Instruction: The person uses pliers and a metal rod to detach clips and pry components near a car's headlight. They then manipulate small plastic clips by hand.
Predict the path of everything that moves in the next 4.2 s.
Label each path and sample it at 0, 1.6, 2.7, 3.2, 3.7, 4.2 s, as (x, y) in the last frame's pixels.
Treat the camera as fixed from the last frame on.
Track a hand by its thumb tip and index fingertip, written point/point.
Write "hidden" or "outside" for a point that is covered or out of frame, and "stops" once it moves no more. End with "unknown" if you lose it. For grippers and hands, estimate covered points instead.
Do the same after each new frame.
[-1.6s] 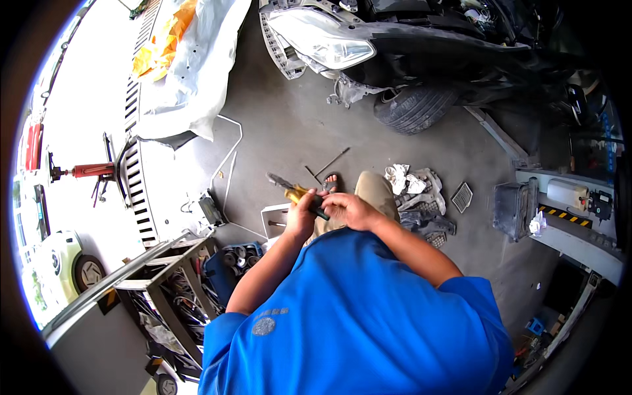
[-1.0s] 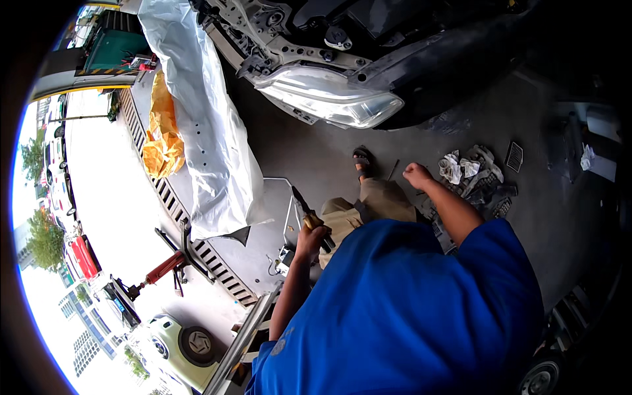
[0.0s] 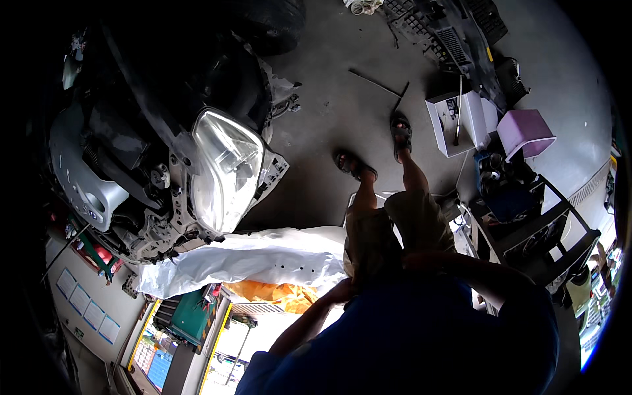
pliers with yellow and dark green handles: hidden (301, 147) (313, 108) (305, 118) (305, 135) (314, 98)
left hand: (362, 288)/(360, 281) (263, 134)/(238, 124) (237, 152)/(210, 141) (239, 132)/(225, 126) (226, 145)/(203, 134) (174, 144)/(154, 146)
right hand: (402, 266)/(403, 265) (322, 151)/(309, 138) (333, 114)/(327, 114) (324, 127)/(311, 125) (328, 139)/(314, 141) (332, 107)/(314, 101)

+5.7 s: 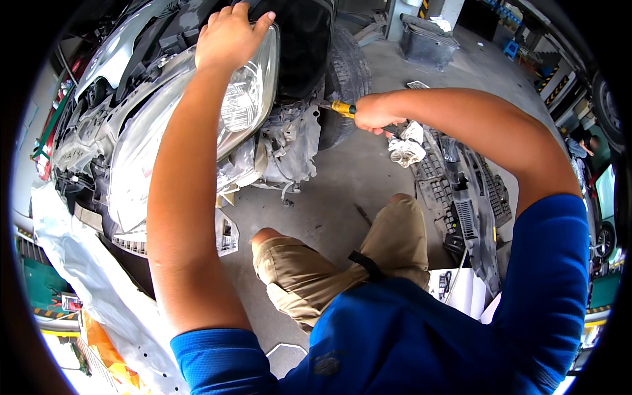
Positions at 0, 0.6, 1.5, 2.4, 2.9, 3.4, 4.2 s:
pliers with yellow and dark green handles: (344, 109) (339, 103) (349, 118) (315, 135) (312, 186) (307, 165) (324, 148)
left hand: (272, 15)/(241, 3) (274, 22)/(249, 7) (266, 28)/(243, 5) (253, 30)/(232, 9) (239, 25)/(220, 7) (232, 29)/(207, 19) (243, 29)/(231, 9)
right hand: (367, 128)/(365, 129) (359, 120)/(365, 119) (361, 134)/(359, 133) (319, 156)/(313, 144) (321, 208)/(310, 205) (320, 187)/(302, 188) (335, 160)/(326, 165)

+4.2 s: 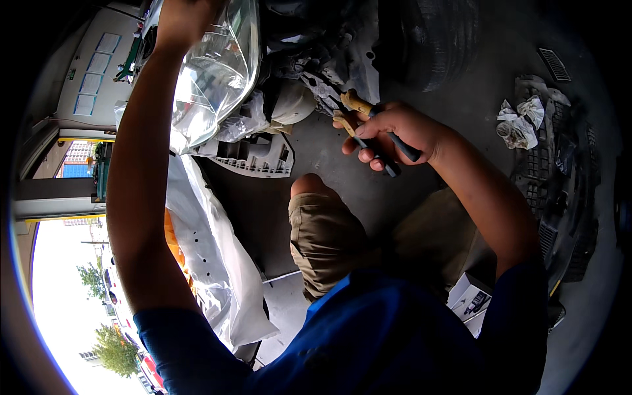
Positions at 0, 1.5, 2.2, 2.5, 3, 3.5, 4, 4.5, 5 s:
pliers with yellow and dark green handles: (349, 113) (376, 143) (333, 127) (331, 126) (324, 125) (321, 125) (326, 124) (327, 126) (330, 119)
right hand: (359, 133)/(348, 135) (397, 169)/(371, 152) (369, 140)/(329, 135) (362, 143)/(323, 135) (359, 140)/(320, 133) (337, 154)/(322, 141) (344, 154)/(331, 139) (343, 143)/(319, 131) (334, 148)/(316, 130)

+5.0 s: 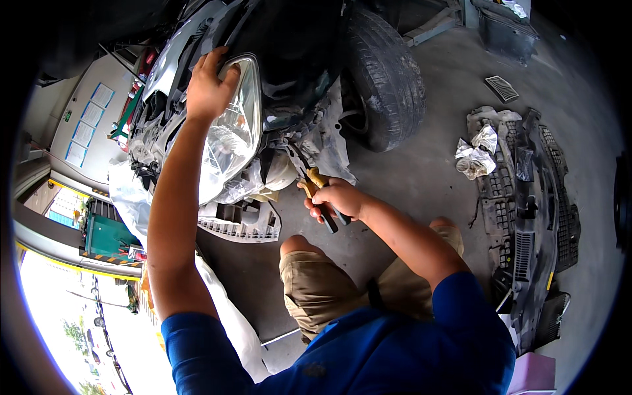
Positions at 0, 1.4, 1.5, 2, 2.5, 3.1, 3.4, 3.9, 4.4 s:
pliers with yellow and dark green handles: (311, 180) (334, 162) (334, 159) (328, 143) (337, 139) (330, 211) (392, 203) (347, 201) (338, 170)
right hand: (316, 201)/(300, 189) (342, 189)/(337, 175) (342, 186)/(339, 172) (338, 170)/(343, 157) (343, 158)/(352, 155) (347, 208)/(350, 199) (400, 211)/(403, 208) (358, 230)/(347, 216) (352, 203)/(337, 184)

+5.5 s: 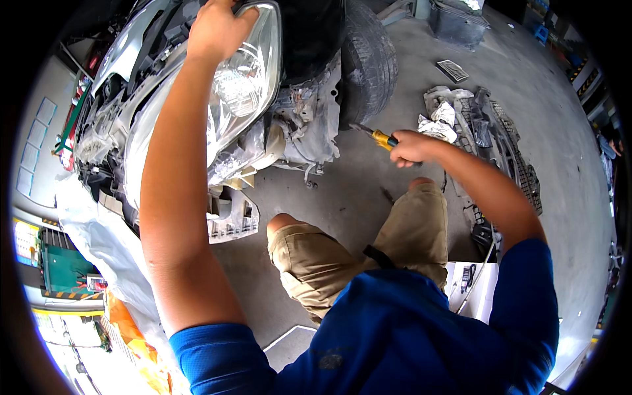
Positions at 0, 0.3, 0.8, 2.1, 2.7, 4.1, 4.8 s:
pliers with yellow and dark green handles: (383, 139) (358, 134) (347, 120) (347, 135) (344, 160) (311, 153) (301, 150)
left hand: (246, 17)/(232, 5) (252, 11)/outside (241, 12)/(228, 4) (244, 11)/(224, 5) (241, 12)/(223, 3) (237, 105)/(232, 90) (277, 217)/(269, 187)
right hand: (395, 158)/(393, 152) (374, 161)/(353, 148) (361, 135)/(349, 136) (359, 150)/(363, 134) (357, 187)/(336, 175) (333, 178)/(302, 160) (318, 177)/(294, 143)

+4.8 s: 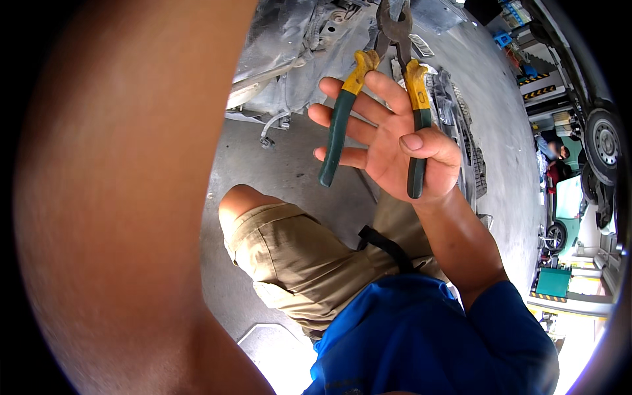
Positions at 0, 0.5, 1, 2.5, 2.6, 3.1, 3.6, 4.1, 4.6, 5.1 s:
pliers with yellow and dark green handles: (388, 79) (406, 122) (420, 168) (424, 40) (436, 34) (448, 20) (392, 138) (379, 71) (355, 66) (347, 69)
left hand: (435, 241)/(425, 154) (478, 268)/(472, 149) (554, 229)/(549, 67) unknown

